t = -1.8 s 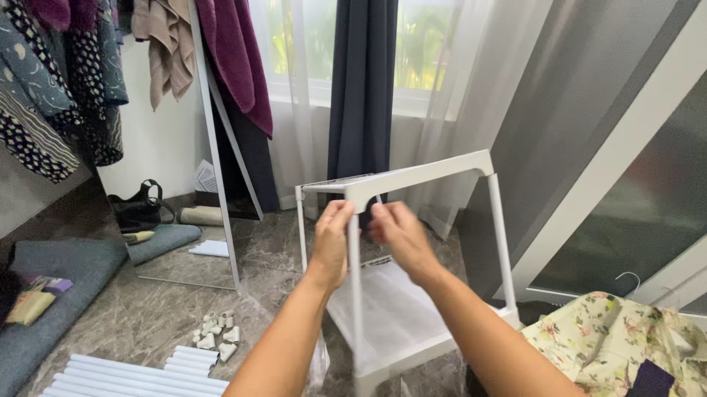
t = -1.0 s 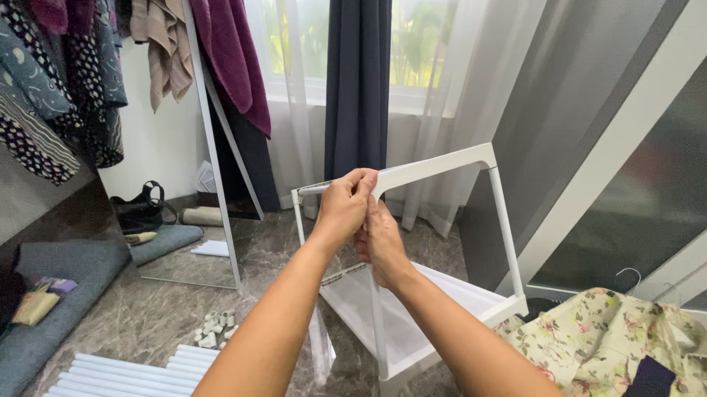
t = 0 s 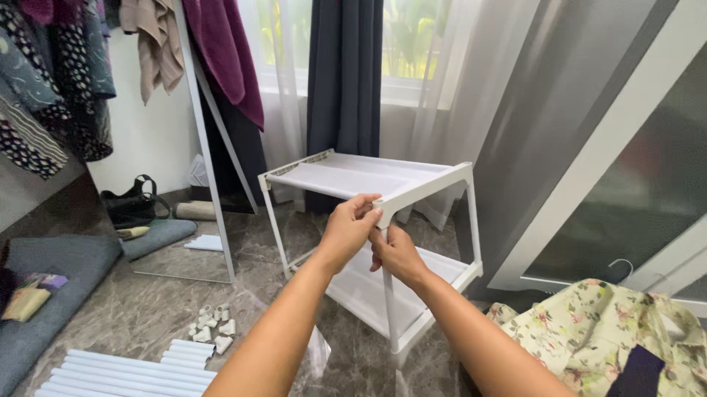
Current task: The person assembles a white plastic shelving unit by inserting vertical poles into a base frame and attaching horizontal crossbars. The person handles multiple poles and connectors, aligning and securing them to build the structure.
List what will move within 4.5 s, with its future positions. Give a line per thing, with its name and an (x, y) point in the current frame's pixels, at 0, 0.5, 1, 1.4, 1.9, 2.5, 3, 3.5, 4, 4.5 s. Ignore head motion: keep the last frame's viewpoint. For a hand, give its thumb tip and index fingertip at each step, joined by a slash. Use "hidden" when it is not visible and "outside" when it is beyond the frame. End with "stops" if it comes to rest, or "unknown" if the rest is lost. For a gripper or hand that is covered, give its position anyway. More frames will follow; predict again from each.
white two-tier plastic shelving unit: (373, 234) (370, 236) (377, 241) (371, 239) (361, 253) (380, 261) (362, 267) (365, 259) (372, 251) (391, 252)
left hand: (378, 209)/(381, 195) (376, 240)/(381, 234) (355, 253)/(356, 248) (333, 251)/(324, 240) (250, 253)/(244, 254) (288, 282)/(270, 281) (354, 319)/(353, 326) (282, 249)/(273, 240) (292, 244)/(278, 236) (318, 183)/(325, 195)
right hand: (369, 225)/(370, 238) (392, 263)/(397, 267) (424, 266)/(453, 270) (452, 266)/(454, 259) (476, 259)/(484, 250) (412, 260)/(417, 275) (402, 247)/(399, 249) (380, 296)/(385, 302) (419, 262)/(412, 262) (478, 198)/(465, 206)

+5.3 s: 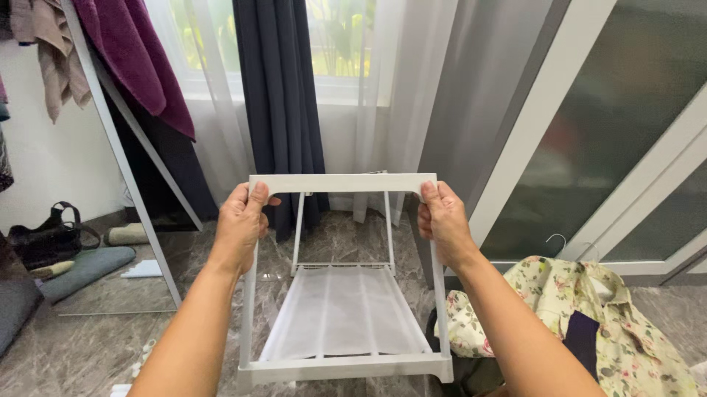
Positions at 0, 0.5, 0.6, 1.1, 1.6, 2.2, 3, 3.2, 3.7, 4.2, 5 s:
white two-tier plastic shelving unit: (344, 259) (343, 258) (339, 259) (345, 255) (344, 256) (343, 257) (343, 263) (339, 265) (339, 270) (336, 274) (328, 273)
left hand: (261, 183)/(272, 188) (364, 202)/(342, 155) (376, 191)/(361, 166) (381, 182)/(363, 165) (383, 185)/(366, 168) (380, 192)/(364, 175) (272, 208)/(272, 211) (278, 209)/(280, 211) (277, 220)/(294, 236) (271, 216)/(293, 226) (257, 222)/(261, 230)
right hand: (425, 182)/(423, 200) (419, 183)/(415, 195) (414, 190)/(410, 196) (414, 184)/(408, 199) (416, 184)/(408, 200) (411, 186)/(407, 208) (424, 186)/(416, 197) (413, 187)/(425, 188) (293, 202)/(286, 229) (297, 193)/(280, 217) (264, 203)/(250, 231)

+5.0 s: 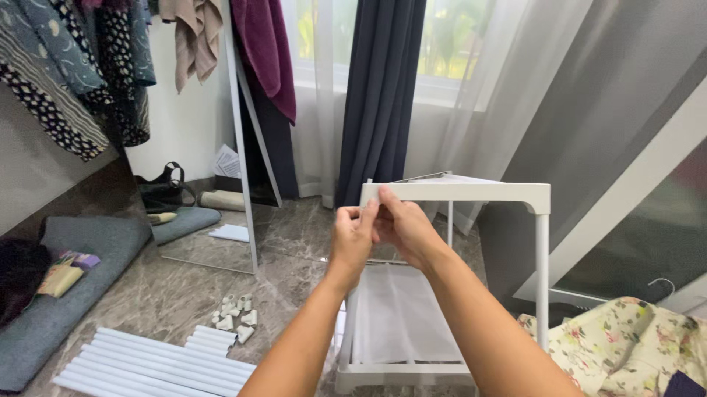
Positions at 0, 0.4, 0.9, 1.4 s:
white two-tier plastic shelving unit: (433, 265) (425, 266) (443, 262) (448, 261)
left hand: (372, 204)/(369, 212) (369, 193)/(356, 199) (461, 198)/(478, 170) (470, 197)/(480, 175)
right hand: (383, 186)/(363, 210) (526, 184)/(535, 191) (519, 198)/(502, 211) (524, 190)/(507, 206)

